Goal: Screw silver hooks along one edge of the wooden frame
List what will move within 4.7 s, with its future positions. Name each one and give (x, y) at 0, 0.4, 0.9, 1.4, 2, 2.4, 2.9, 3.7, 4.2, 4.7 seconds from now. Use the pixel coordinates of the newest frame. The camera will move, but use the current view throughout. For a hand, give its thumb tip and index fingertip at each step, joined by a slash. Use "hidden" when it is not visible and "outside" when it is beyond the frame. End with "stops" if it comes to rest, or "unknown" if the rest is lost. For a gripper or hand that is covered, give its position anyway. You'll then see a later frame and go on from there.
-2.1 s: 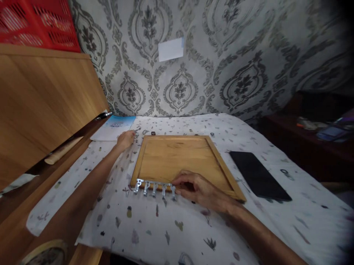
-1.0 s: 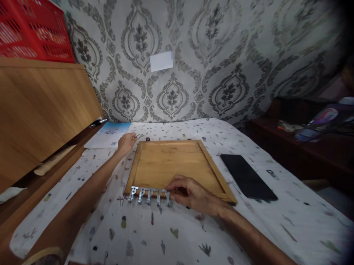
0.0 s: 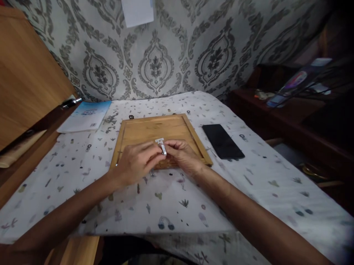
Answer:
silver hook: (161, 146) (161, 158) (163, 167) (162, 169) (160, 170) (160, 167) stops
yellow and black screwdriver: hidden (146, 151) (152, 158) hidden hidden hidden hidden hidden hidden hidden
left hand: (162, 154)/(160, 155) (157, 149)/(154, 156) (160, 159)/(154, 165) (158, 159)/(154, 166) (148, 162)/(157, 166) stops
right hand: (158, 145)/(159, 151) (157, 157)/(161, 167) (162, 179)/(166, 177) (161, 174)/(164, 178) (159, 170)/(163, 176) (155, 173)/(160, 178) (155, 176)/(162, 182) (159, 175)/(162, 181) stops

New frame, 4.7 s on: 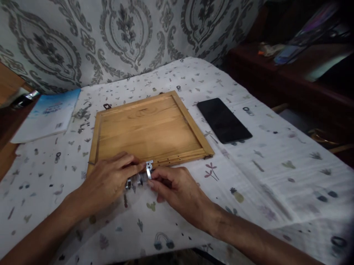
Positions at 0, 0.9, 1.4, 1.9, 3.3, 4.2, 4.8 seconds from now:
left hand: (128, 168)/(146, 168) (132, 168)/(147, 167) (135, 169)/(147, 168) (129, 166)/(146, 167) (125, 165)/(141, 163) (128, 169)/(145, 167) (127, 169)/(145, 167)
right hand: (148, 181)/(151, 191) (172, 174)/(154, 169) (168, 174)/(154, 168) (170, 173)/(153, 170) (171, 175)/(152, 169) (170, 173)/(153, 169) (172, 172)/(155, 168)

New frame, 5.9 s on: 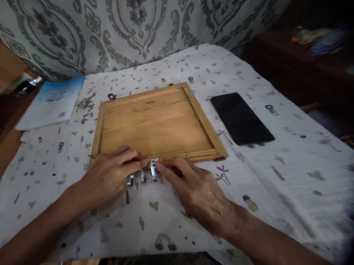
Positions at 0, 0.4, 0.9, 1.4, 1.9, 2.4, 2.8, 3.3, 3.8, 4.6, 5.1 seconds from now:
yellow and black screwdriver: hidden hidden hidden hidden hidden hidden hidden hidden hidden (89, 138) (73, 111)
left hand: (132, 164)/(149, 163) (132, 162)/(148, 161) (125, 160)/(147, 164) (131, 163)/(149, 162) (133, 165)/(150, 162) (133, 166)/(150, 162) (133, 165)/(151, 163) (132, 164)/(149, 163) (134, 164)/(148, 164) (106, 134)/(110, 118) (83, 109)/(84, 111)
right hand: (178, 173)/(158, 167) (177, 171)/(159, 169) (177, 173)/(158, 168) (178, 172)/(157, 167) (177, 173)/(158, 168) (177, 174)/(160, 163) (175, 175)/(155, 167) (173, 173)/(154, 167) (171, 174)/(152, 169) stops

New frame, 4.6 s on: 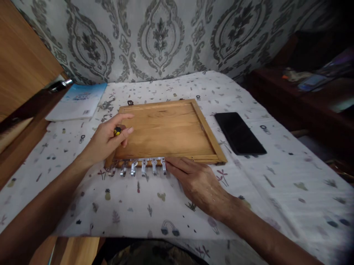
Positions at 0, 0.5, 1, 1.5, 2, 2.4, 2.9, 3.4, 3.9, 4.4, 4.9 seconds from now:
yellow and black screwdriver: (118, 131) (100, 110) (102, 110) (103, 110) (101, 105) (100, 112) (102, 114) (97, 112) (150, 147) (156, 151) (159, 153)
left hand: (133, 129)/(134, 119) (108, 109)/(108, 111) unknown

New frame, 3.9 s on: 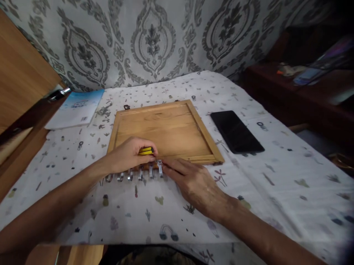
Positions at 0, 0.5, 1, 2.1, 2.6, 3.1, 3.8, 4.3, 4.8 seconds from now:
yellow and black screwdriver: (145, 151) (152, 155) (155, 156) (156, 158) (148, 151) (133, 128) (138, 128) (145, 128) (153, 139)
left hand: (155, 159)/(155, 160) (159, 160)/(157, 163) (155, 160)/(154, 164) (154, 161)/(154, 165) (157, 153)/(156, 155) (164, 105)/(139, 141) (167, 104)/(141, 142) (168, 108)/(152, 142) (177, 136)/(162, 133)

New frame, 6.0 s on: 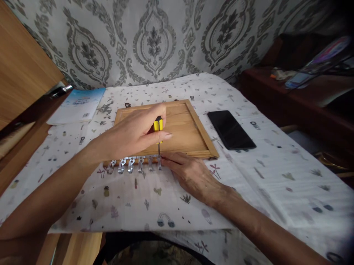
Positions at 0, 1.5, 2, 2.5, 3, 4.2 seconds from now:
yellow and black screwdriver: (159, 128) (157, 131) (160, 127) (157, 139) (156, 131) (154, 143)
left hand: (169, 137)/(160, 131) (158, 129)/(166, 123) (186, 121)/(171, 130) (172, 116)/(156, 130) (165, 134)/(162, 129) (175, 95)/(161, 120)

